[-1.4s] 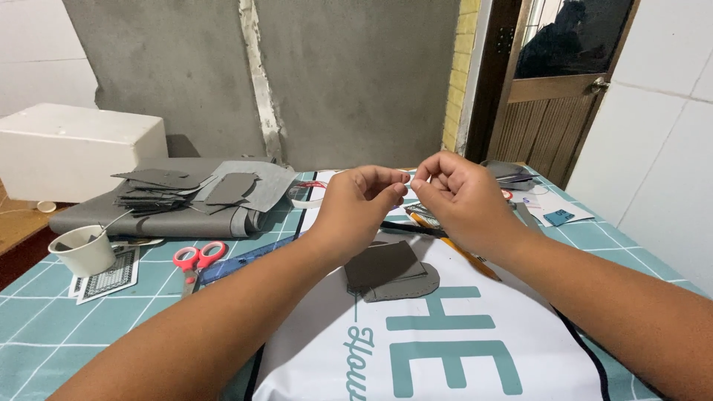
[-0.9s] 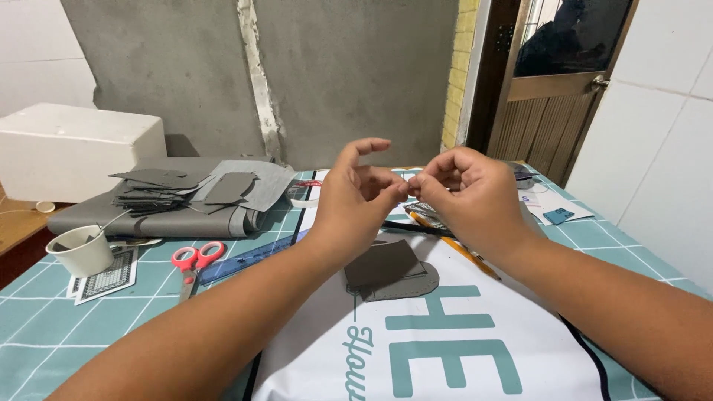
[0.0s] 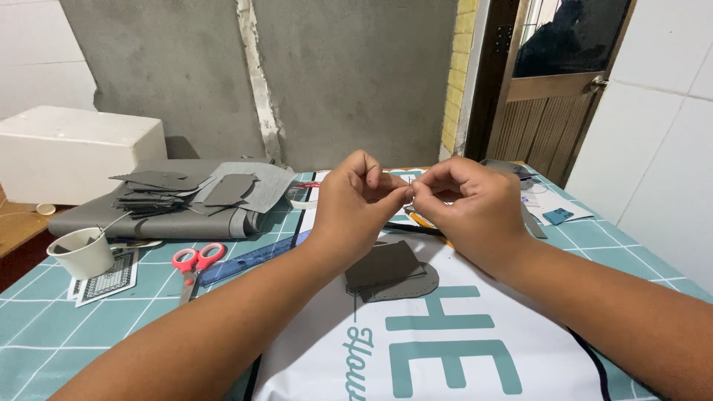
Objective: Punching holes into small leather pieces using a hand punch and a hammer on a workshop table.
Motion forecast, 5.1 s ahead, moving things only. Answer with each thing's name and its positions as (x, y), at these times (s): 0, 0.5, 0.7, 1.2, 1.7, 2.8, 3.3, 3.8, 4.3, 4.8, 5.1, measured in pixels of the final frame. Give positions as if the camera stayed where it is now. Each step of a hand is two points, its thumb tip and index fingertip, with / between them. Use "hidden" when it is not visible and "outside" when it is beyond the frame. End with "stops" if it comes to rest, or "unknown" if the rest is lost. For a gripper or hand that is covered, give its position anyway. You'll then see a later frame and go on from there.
spool of dark thread: hidden hidden hidden hidden hidden (494, 203) (451, 205) (424, 195) (415, 196) (430, 182) (413, 191)
thin sewing needle: (410, 185) (411, 184) (411, 185) (412, 186) hidden (465, 151) (499, 144) (471, 166) hidden hidden hidden
left hand: (416, 193)/(392, 188) (414, 194)/(391, 192) (413, 196)/(393, 196) (406, 201)/(397, 204) (403, 204)/(399, 211) (361, 189)/(369, 194) (351, 193)/(361, 192) (334, 180)/(340, 186) (334, 170)/(341, 174) (320, 200)/(328, 200) (395, 194)/(388, 163)
right hand: (412, 186)/(418, 188) (412, 186)/(418, 188) (412, 187)/(417, 189) (412, 187)/(418, 187) (414, 178)/(403, 182) (470, 147)/(467, 150) (504, 143)/(497, 141) (479, 167)/(473, 169) (418, 202)/(418, 207) (419, 184)/(425, 179) (403, 192)/(405, 188)

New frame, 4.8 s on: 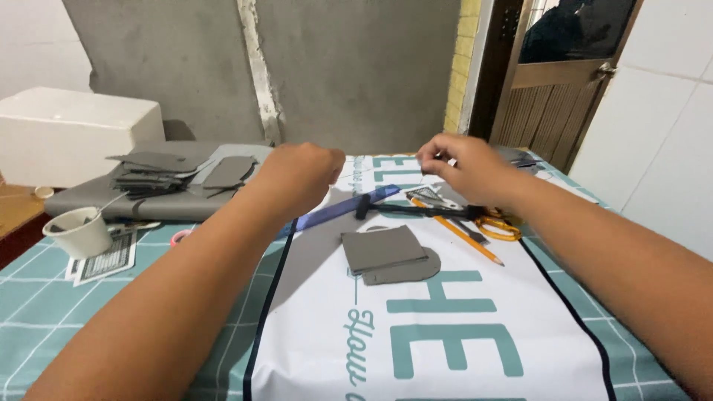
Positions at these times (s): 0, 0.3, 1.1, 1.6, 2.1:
spool of dark thread: (430, 166) (413, 174) (414, 165) (424, 169) (432, 163)
left hand: (318, 183)/(326, 183) (395, 176)/(388, 145) (401, 181)/(391, 174) (394, 175)/(392, 176) (392, 180)/(378, 182)
right hand: (419, 168)/(426, 163) (402, 175)/(405, 171) (394, 175)/(399, 151) (399, 204)/(398, 169) (418, 161)/(415, 155)

